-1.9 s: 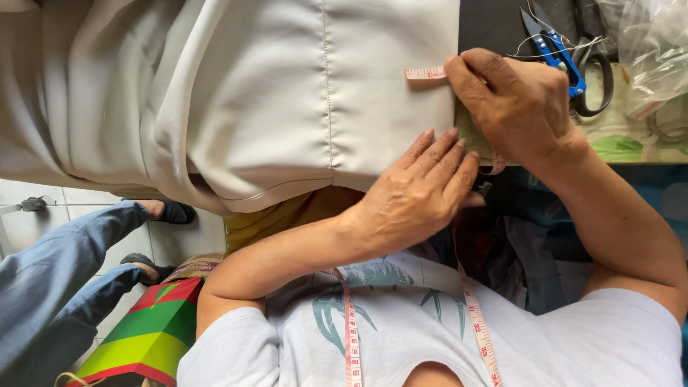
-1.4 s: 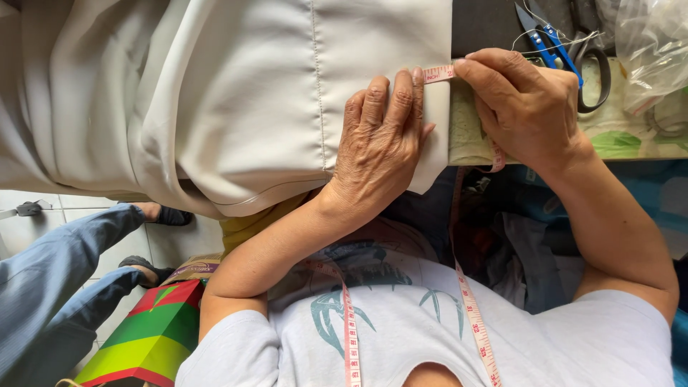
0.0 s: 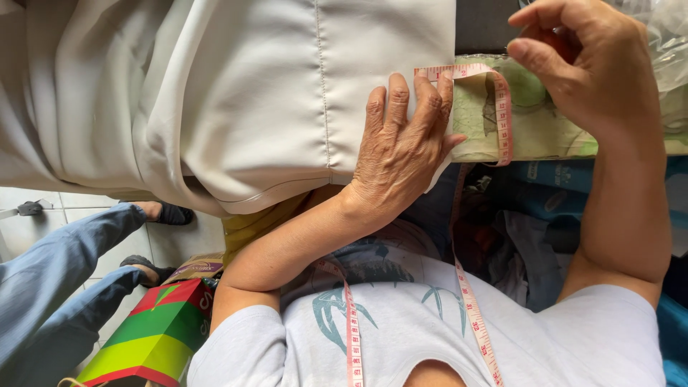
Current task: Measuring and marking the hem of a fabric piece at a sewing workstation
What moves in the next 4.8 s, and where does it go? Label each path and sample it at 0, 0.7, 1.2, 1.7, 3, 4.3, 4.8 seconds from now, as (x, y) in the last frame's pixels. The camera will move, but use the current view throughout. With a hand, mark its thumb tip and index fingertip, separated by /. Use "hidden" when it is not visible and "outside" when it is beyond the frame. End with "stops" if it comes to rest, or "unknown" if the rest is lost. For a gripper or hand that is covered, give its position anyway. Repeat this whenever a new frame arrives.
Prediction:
off-white fabric: (242, 95) (242, 95) (242, 95) (242, 95) (230, 58) (247, 88) (247, 89)
pink measuring tape: (478, 164) (488, 165) (488, 166) (492, 163) (481, 131) (483, 141) (450, 202)
red-orange tailor's chalk: hidden (421, 59) (419, 65) outside outside hidden hidden
left hand: (466, 133)/(445, 73) (469, 129)/(440, 80) (468, 129)/(443, 81) (442, 128)/(448, 78) (384, 99)/outside (332, 80)/outside (193, 1)/outside
right hand: (515, 43)/(515, 27) (434, 53)/(425, 53) (434, 58)/(424, 59) (473, 48)/(472, 11) (443, 39)/(421, 21) (471, 25)/(437, 27) (438, 114)/(416, 94)

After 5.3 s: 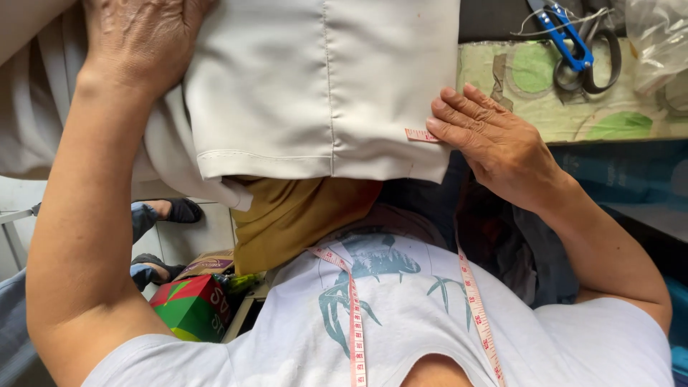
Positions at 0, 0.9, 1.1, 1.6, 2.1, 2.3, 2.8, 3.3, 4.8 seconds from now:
off-white fabric: (253, 86) (246, 103) (246, 103) (253, 105) (257, 99) (260, 95) (267, 84) (274, 74) (249, 81)
pink measuring tape: (462, 210) (461, 229) (461, 229) (457, 202) (461, 187) (463, 175) (479, 150) (485, 146) (493, 148)
left hand: (170, 15)/(179, 13) (414, 181)/(426, 156) (415, 179)/(421, 162) (405, 146)/(419, 126) (420, 122)/(423, 116) (413, 106)/(423, 95) (411, 106)/(425, 88) (410, 110)/(431, 88) (417, 115)/(430, 92)
right hand: (454, 132)/(430, 120) (449, 153)/(429, 142) (460, 154)/(435, 144) (476, 100)/(467, 99) (492, 67)/(476, 75) (473, 64)/(452, 67) (479, 78)/(457, 79) (494, 77)/(476, 83) (464, 42)/(466, 37)

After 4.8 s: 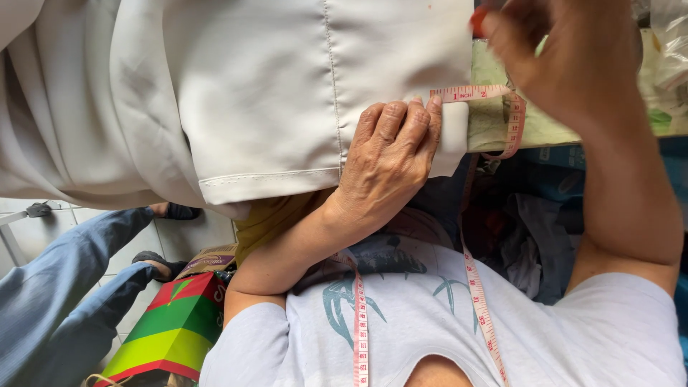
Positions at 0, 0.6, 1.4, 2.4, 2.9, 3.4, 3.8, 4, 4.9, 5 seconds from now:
off-white fabric: (247, 99) (247, 99) (247, 99) (247, 99) (247, 99) (220, 108) (211, 111) (210, 108) (209, 84) (212, 83)
pink measuring tape: (503, 154) (499, 149) (480, 148) (464, 225) (477, 263) stops
red-orange tailor's chalk: (478, 22) (433, 83) outside outside stops
green card strip: hidden hidden outside (646, 87) (604, 100) (491, 66) (487, 82) (495, 86) (510, 68) (511, 67)
left hand: (422, 121)/(436, 97) (415, 117)/(437, 94) (413, 118)/(440, 97) (463, 231)/(460, 231) (543, 333)/(559, 312) (421, 111)/(395, 6) (415, 113)/(392, 12) (416, 111)/(391, 12) (421, 51)/outside (421, 50)/outside
right hand: (473, 39)/(475, 34) (450, 76)/(438, 73) outside unknown

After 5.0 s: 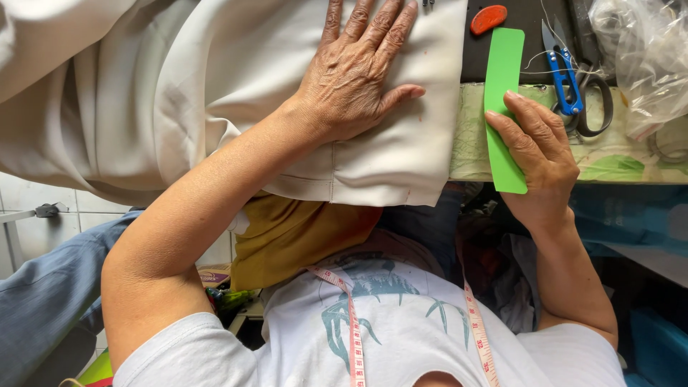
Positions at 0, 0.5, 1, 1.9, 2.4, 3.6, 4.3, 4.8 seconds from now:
off-white fabric: (247, 97) (248, 99) (250, 92) (251, 83) (251, 90) stops
green card strip: (502, 110) (524, 109) (463, 67) (460, 71) (453, 68) (446, 68) stops
left hand: (425, 90)/(413, 6) (426, 89)/(413, 6) (415, 86)/(419, 21) (406, 79)/(418, 29) (392, 74)/(418, 30) (389, 63)/(417, 29) (392, 64)/(417, 27) (401, 85)/(420, 72)
right hand: (496, 136)/(492, 115) (530, 125)/(521, 108) (477, 83)/(451, 65) (462, 77)/(445, 64) (462, 72)/(439, 62) (453, 85)/(430, 74) (455, 83)/(430, 72) (449, 85)/(430, 72)

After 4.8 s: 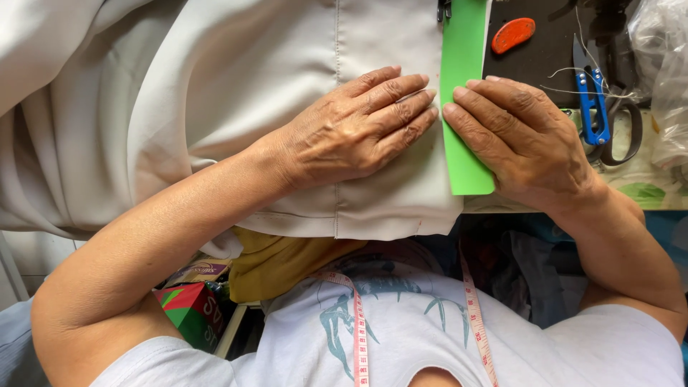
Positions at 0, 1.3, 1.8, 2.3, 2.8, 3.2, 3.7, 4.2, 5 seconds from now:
off-white fabric: (242, 113) (252, 134) (255, 129) (254, 111) (248, 99) (245, 91) (239, 97) (253, 120) (256, 125)
green card strip: (463, 95) (455, 102) (457, 102) (462, 93) (464, 80) (469, 59) (467, 54) (466, 65) (466, 70)
left hand: (414, 127)/(436, 109) (421, 189)/(434, 109) (416, 168)/(438, 132) (407, 164)/(433, 145) (408, 152)/(430, 132) (406, 131)/(433, 107) (417, 104)/(432, 84) (431, 187)/(446, 163) (432, 171)/(448, 147)
right hand: (468, 125)/(447, 108) (457, 179)/(438, 157) (460, 179)/(438, 156) (442, 181)/(441, 134) (440, 170)/(446, 121) (442, 145)/(450, 92) (446, 150)/(451, 70) (446, 131)/(447, 86) (463, 128)/(457, 104)

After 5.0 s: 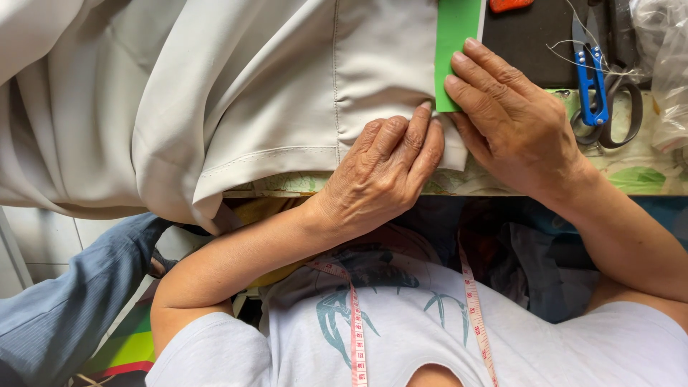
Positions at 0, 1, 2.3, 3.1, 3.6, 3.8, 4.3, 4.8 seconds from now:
off-white fabric: (242, 97) (233, 94) (228, 89) (235, 97) stops
green card strip: (456, 43) (456, 39) (458, 27) (462, 57) (458, 76) (456, 78) (451, 82) (450, 84)
left hand: (420, 147)/(437, 122) (429, 118)/(428, 42) (425, 117)/(429, 44) (422, 118)/(426, 45) (422, 117)/(425, 44) (422, 116)/(426, 43) (424, 117)/(423, 41) (404, 115)/(417, 105)
right hand: (453, 105)/(447, 79) (454, 101)/(445, 81) (470, 92)/(452, 73) (494, 109)/(453, 87) (510, 134)/(455, 121) (493, 138)/(449, 124) (459, 149)/(438, 126) (449, 166)/(435, 123)

